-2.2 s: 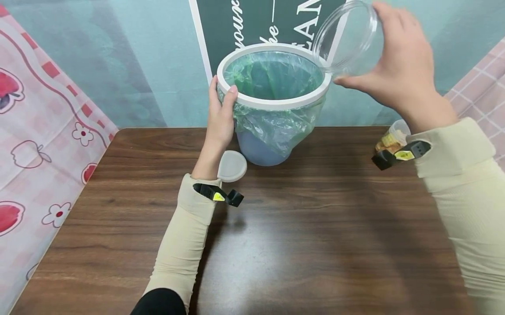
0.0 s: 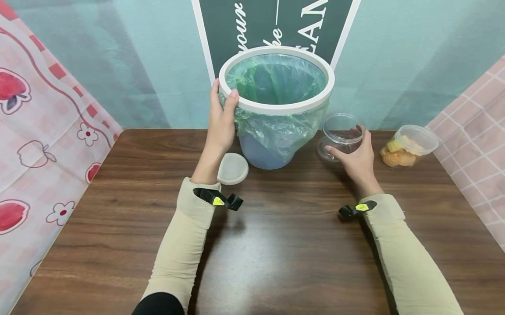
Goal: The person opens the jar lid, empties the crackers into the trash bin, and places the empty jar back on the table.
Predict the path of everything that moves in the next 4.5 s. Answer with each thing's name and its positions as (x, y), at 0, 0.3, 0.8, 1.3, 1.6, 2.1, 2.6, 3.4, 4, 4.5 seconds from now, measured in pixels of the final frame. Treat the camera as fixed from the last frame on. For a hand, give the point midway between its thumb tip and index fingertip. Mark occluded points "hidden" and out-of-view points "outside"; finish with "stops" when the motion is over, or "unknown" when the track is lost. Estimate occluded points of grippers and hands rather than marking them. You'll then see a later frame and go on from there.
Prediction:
right hand: (350, 134) (347, 137) (347, 140) (346, 141) (347, 140) (363, 139) (377, 143) (425, 143) (438, 144) (433, 142)

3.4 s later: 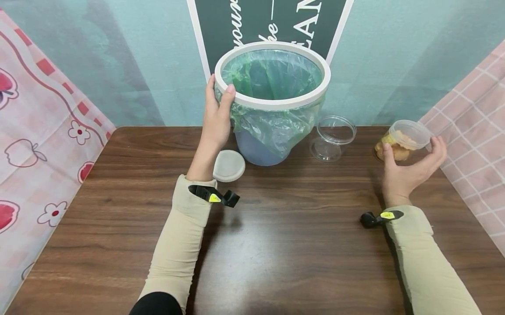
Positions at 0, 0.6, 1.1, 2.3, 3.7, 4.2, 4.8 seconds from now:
small cracker jar with yellow label: (400, 144) (400, 144) (400, 144) (399, 143) (382, 150) (374, 152) (363, 158)
translucent plastic screw lid: (410, 134) (410, 134) (410, 134) (409, 134) (391, 140) (383, 143) (371, 150)
right hand: (419, 138) (432, 139) (426, 137) (409, 134) (390, 143) (382, 146) (371, 152)

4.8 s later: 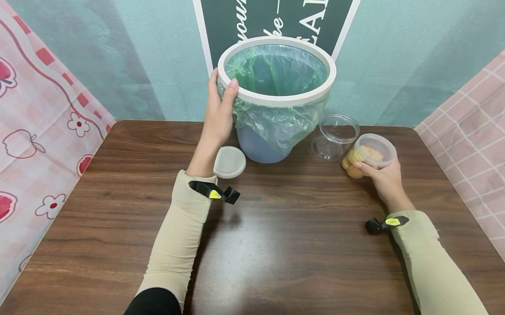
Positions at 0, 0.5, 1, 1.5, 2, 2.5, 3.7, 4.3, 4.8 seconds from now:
small cracker jar with yellow label: (366, 158) (359, 162) (352, 165) (343, 169) (337, 170) (328, 173) (304, 174) (292, 173) (292, 173)
translucent plastic screw lid: (375, 150) (368, 153) (360, 157) (350, 160) (345, 161) (334, 164) (309, 166) (296, 164) (296, 164)
right hand: (374, 152) (367, 156) (359, 159) (349, 163) (342, 165) (332, 168) (307, 170) (294, 168) (294, 168)

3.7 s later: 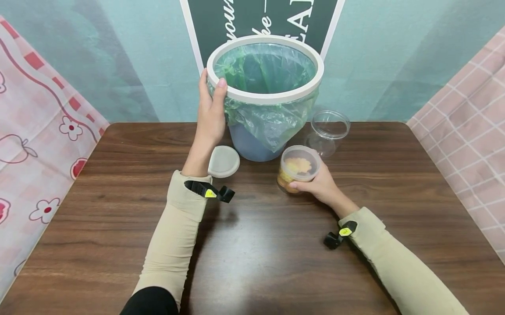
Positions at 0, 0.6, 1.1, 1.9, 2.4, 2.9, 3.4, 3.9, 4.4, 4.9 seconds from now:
small cracker jar with yellow label: (297, 171) (285, 170) stops
translucent plastic screw lid: (301, 163) (288, 162) stops
right hand: (300, 167) (286, 165) stops

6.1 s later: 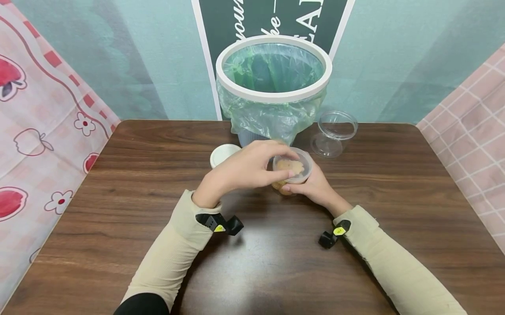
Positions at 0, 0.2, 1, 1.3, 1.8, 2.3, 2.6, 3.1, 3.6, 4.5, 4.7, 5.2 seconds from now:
left hand: (302, 168) (308, 182) (311, 146) (317, 162) (315, 181) (315, 179) (314, 177) (309, 174) (305, 172) (301, 164) (297, 168) (294, 169)
right hand: (292, 169) (293, 167) (291, 170) (289, 173) (286, 182) stops

